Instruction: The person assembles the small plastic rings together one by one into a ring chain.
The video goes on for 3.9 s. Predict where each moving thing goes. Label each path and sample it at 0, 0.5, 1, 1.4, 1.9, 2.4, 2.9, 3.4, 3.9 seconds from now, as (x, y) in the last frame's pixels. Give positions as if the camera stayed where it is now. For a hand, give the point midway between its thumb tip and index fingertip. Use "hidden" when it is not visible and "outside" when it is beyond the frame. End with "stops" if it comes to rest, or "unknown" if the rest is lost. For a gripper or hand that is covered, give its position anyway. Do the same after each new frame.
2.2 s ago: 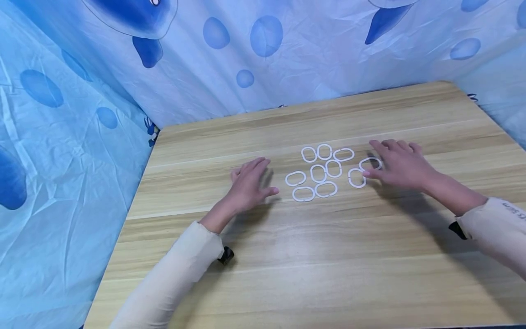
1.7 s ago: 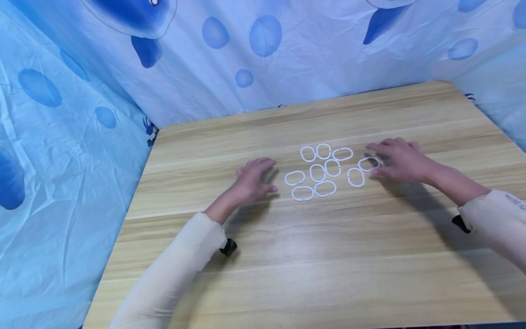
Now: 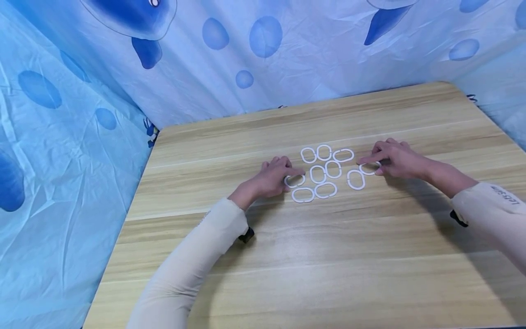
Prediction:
white oval plastic ring: (294, 180) (293, 180) (291, 178) (289, 179) (290, 180) (294, 180) (298, 178) (300, 176) (304, 173)
white oval plastic ring: (370, 167) (372, 166) (375, 165) (375, 166) (368, 159) (361, 156) (342, 155) (327, 154) (315, 161)
left hand: (293, 182) (293, 182) (290, 180) (288, 180) (288, 182) (292, 181) (297, 180) (298, 177) (301, 173)
right hand: (366, 169) (367, 167) (368, 166) (369, 167) (362, 161) (356, 158) (337, 154) (324, 155) (310, 162)

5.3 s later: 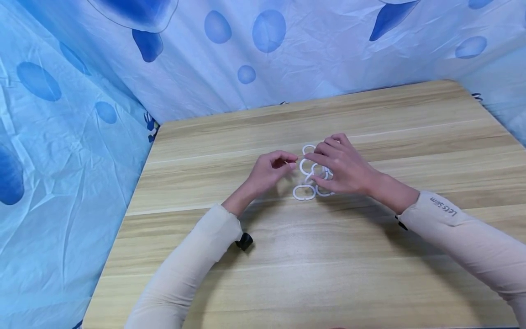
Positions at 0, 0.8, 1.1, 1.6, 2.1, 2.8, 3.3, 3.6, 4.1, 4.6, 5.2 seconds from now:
white oval plastic ring: (309, 179) (309, 182) (310, 185) (301, 168) (296, 166) (290, 161) stops
white oval plastic ring: (310, 167) (308, 170) (306, 172) (300, 158) (291, 149) stops
white oval plastic ring: (358, 178) (358, 178) (358, 178) (358, 178) (358, 178) (358, 178) (358, 178) (358, 178) (358, 178) (357, 175) (350, 165)
left hand: (292, 162) (303, 175) (301, 177) (293, 170) (289, 162) (286, 157) stops
right hand: (305, 167) (306, 171) (305, 173) (328, 154) (339, 156) (346, 168) (351, 177) (352, 178) (352, 180) (350, 175) (343, 164)

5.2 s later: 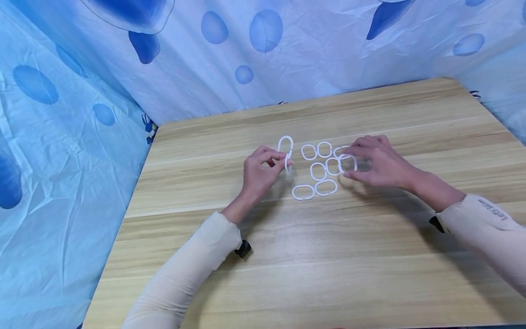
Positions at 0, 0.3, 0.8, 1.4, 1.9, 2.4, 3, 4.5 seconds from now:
white oval plastic ring: (288, 164) (289, 164) (291, 165) (295, 168) (297, 171) hidden hidden (300, 184)
white oval plastic ring: (285, 147) (287, 148) (289, 149) (294, 151) (299, 155) (297, 156) (293, 161) (294, 173)
white oval plastic ring: (348, 164) (340, 162) (328, 161) (311, 159) (305, 161) (305, 161) (303, 162) (300, 160)
left hand: (285, 158) (286, 159) (288, 161) (291, 164) (293, 169) (287, 165) (291, 160) (286, 159)
right hand: (341, 164) (334, 161) (322, 160) (304, 161) (299, 163) (299, 162) (296, 165) (338, 148)

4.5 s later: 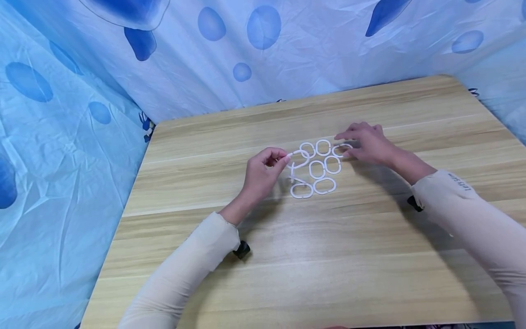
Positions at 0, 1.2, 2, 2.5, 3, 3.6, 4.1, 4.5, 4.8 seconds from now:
white oval plastic ring: (343, 150) (340, 146) (341, 138) (324, 142) (309, 147) (306, 150) (304, 151) (304, 156) (306, 160)
right hand: (337, 146) (337, 143) (340, 128) (323, 132) (308, 138) (304, 141) (301, 144) (300, 150) (299, 153)

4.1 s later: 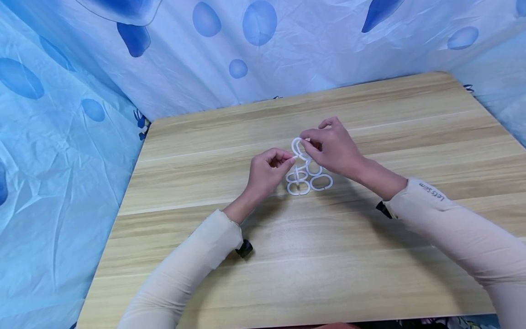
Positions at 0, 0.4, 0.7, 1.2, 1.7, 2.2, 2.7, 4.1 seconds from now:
white oval plastic ring: (301, 148) (300, 153) (303, 157) (303, 159) (303, 161) (305, 164) (303, 160) (295, 157)
right hand: (297, 141) (296, 147) (296, 150) (297, 151) (296, 154) (296, 156) (307, 149) (322, 162)

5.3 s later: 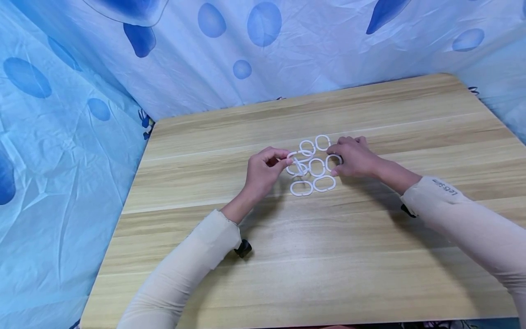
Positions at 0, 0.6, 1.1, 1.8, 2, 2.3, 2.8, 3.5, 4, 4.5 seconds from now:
white oval plastic ring: (334, 163) (335, 164) (328, 150) (320, 142) (318, 140) (312, 141) (301, 151) (300, 150) (300, 151) (296, 149)
right hand: (326, 163) (327, 164) (322, 151) (316, 143) (313, 142) (307, 143) (296, 152) (295, 150) (295, 153) (314, 130)

